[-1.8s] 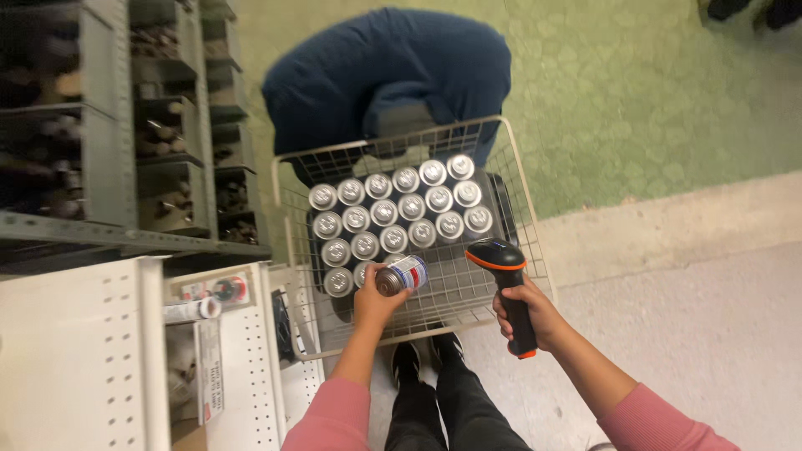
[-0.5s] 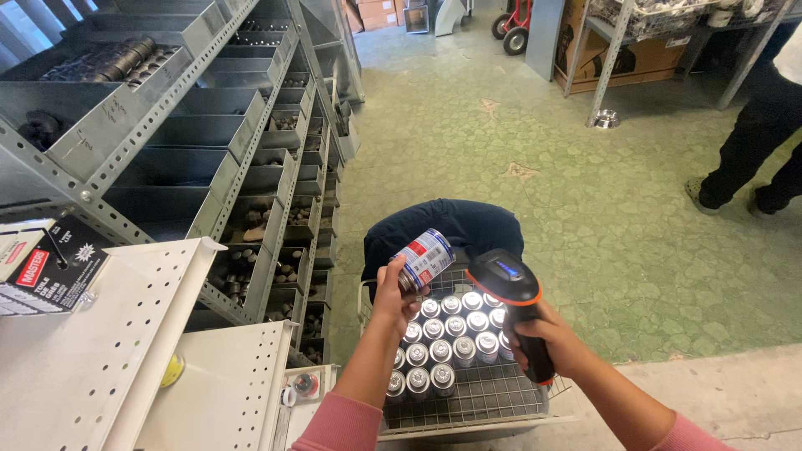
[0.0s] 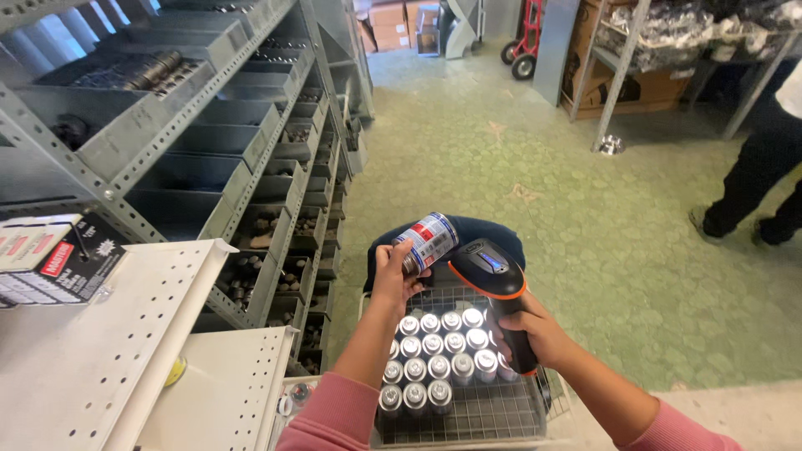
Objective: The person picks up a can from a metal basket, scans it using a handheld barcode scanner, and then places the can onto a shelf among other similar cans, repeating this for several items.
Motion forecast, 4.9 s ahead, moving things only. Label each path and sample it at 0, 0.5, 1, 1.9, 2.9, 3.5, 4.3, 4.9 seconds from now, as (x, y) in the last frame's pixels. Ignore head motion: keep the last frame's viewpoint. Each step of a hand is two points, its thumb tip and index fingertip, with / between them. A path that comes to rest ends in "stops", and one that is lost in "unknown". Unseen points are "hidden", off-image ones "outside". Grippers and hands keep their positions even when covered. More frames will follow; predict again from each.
black and orange barcode scanner: (501, 298) (503, 296) (512, 295) (486, 270) outside outside outside outside
small metal can with blue, white and red label: (424, 243) (420, 229) (422, 229) (392, 236) outside outside outside outside
left hand: (408, 240)/(399, 255) (405, 229)/(394, 241) (406, 225)/(393, 239) (381, 233)/(358, 236) outside outside outside outside
right hand: (503, 323)/(493, 306) (507, 326)/(492, 307) (513, 322)/(502, 314) (483, 295)/(468, 271) outside outside outside outside

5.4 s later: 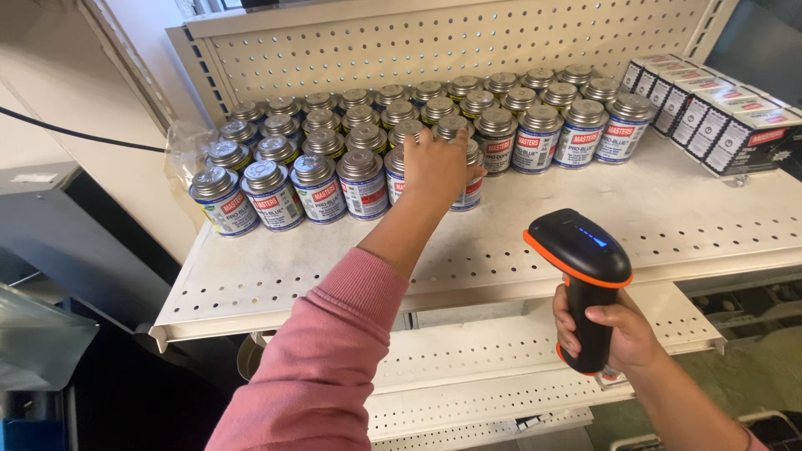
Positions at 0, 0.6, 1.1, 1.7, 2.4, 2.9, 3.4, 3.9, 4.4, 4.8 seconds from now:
black and orange barcode scanner: (585, 286) (620, 304) outside outside outside outside outside outside outside outside
left hand: (487, 171)/(462, 131) (516, 176)/(494, 114) (797, 352)/(798, 330) outside outside outside outside outside outside outside
right hand: (587, 313)/(563, 291) (617, 333)/(597, 311) outside outside outside outside outside outside outside outside

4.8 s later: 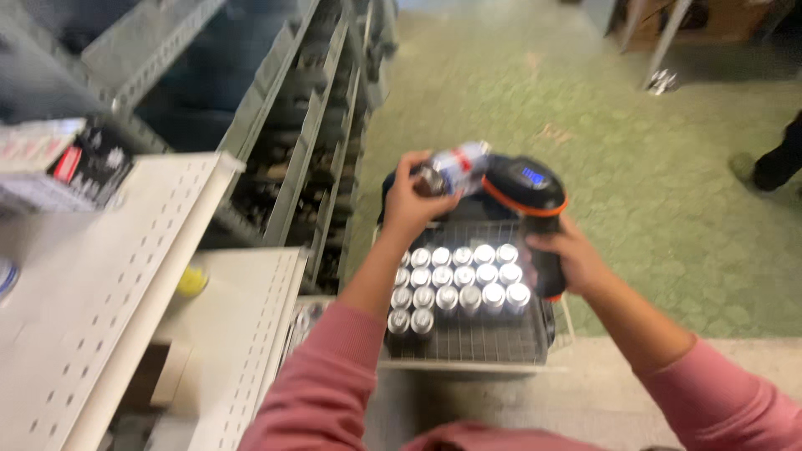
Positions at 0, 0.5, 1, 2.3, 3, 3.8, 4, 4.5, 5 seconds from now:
black and orange barcode scanner: (535, 220) (532, 240) (528, 246) (532, 235) (481, 228) (306, 274) (247, 314) (163, 387) (87, 399)
small metal can with blue, white and red label: (452, 170) (452, 172) (445, 175) (435, 173) (384, 193) (152, 334) (1, 414) outside outside
left hand: (461, 203)/(429, 167) (458, 200)/(429, 159) (451, 203)/(420, 163) (439, 199)/(409, 158) (395, 215)/(361, 168) (169, 345)/(98, 302) (28, 420)/outside outside outside
right hand: (524, 248)/(515, 227) (525, 266)/(510, 238) (526, 272)/(508, 244) (526, 262)/(505, 234) (479, 256)/(457, 228) (320, 298)/(297, 290) (261, 335)/(248, 342) (181, 408)/(157, 402) (108, 420)/(85, 416)

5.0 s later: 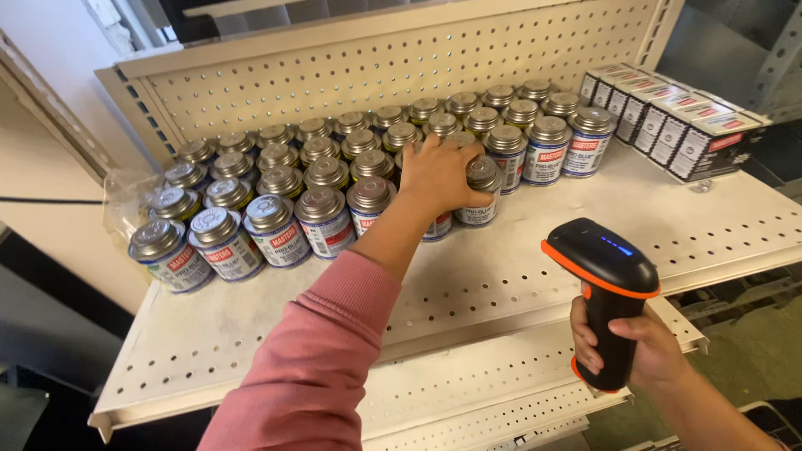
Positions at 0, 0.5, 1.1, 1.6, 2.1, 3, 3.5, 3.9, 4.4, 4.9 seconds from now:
black and orange barcode scanner: (609, 298) (607, 279) (608, 275) (611, 280) (635, 306) outside outside outside outside outside
left hand: (494, 201)/(481, 150) (490, 197)/(478, 151) (493, 197)/(474, 151) (494, 202)/(484, 147) (483, 190)/(495, 172) outside outside outside outside outside
right hand: (613, 326)/(584, 300) (614, 305)/(582, 282) (614, 300)/(584, 280) (619, 302)/(588, 281) (639, 329)/(610, 303) outside outside outside outside outside

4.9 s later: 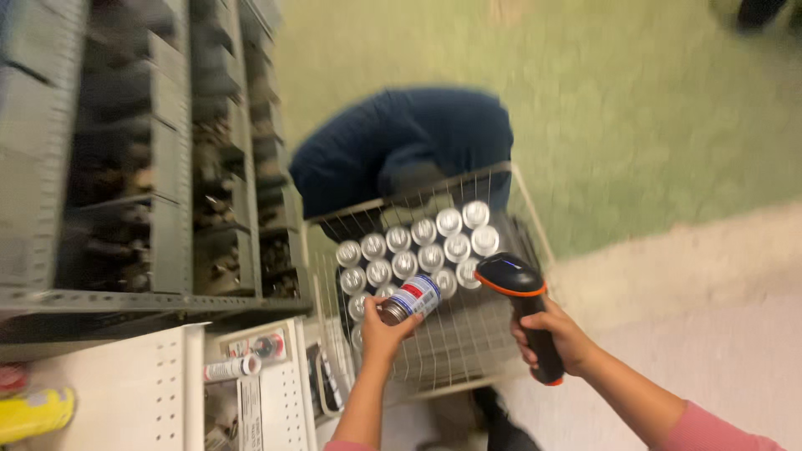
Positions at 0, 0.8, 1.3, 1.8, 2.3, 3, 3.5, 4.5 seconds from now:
black and orange barcode scanner: (524, 308) (520, 302) (512, 298) (509, 317) (494, 332) (496, 365) (505, 370) (490, 337)
small metal can with blue, white and red label: (411, 299) (361, 230) (346, 229) (333, 251) (313, 271) (310, 275) (300, 263) (303, 240)
left hand: (420, 315)/(386, 304) (390, 270)/(316, 225) (375, 275)/(299, 222) (365, 302)/(289, 239) (341, 316)/(265, 260) (336, 308)/(268, 272) (324, 302)/(258, 268) (328, 275)/(259, 243)
right hand: (523, 322)/(522, 324) (529, 334)/(483, 280) (514, 330)/(470, 277) (507, 348)/(464, 295) (488, 365)/(444, 308) (498, 401)/(467, 365) (507, 405)/(477, 368) (497, 382)/(478, 348)

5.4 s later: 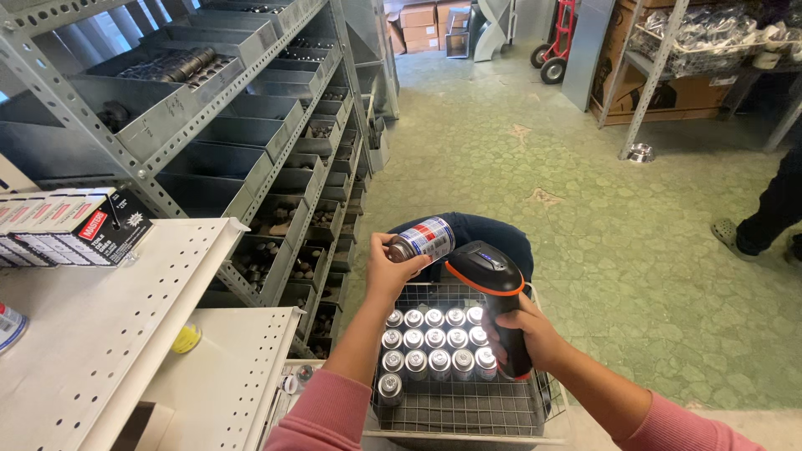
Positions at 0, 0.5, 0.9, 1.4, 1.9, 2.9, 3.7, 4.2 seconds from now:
black and orange barcode scanner: (497, 301) (491, 292) (442, 289) (300, 341) (225, 421) (253, 405) stops
small metal can with blue, white and red label: (421, 242) (414, 244) (360, 260) (98, 385) outside outside outside outside
left hand: (428, 258)/(397, 241) (421, 261)/(391, 244) (371, 280)/(334, 257) (114, 397)/(33, 375) outside outside outside outside
right hand: (497, 323)/(490, 317) (492, 314)/(482, 297) (445, 311)/(423, 288) (312, 360)/(287, 352) (242, 436)/(217, 434) (263, 422)/(254, 419) (263, 422)/(246, 417) (265, 420)/(252, 414)

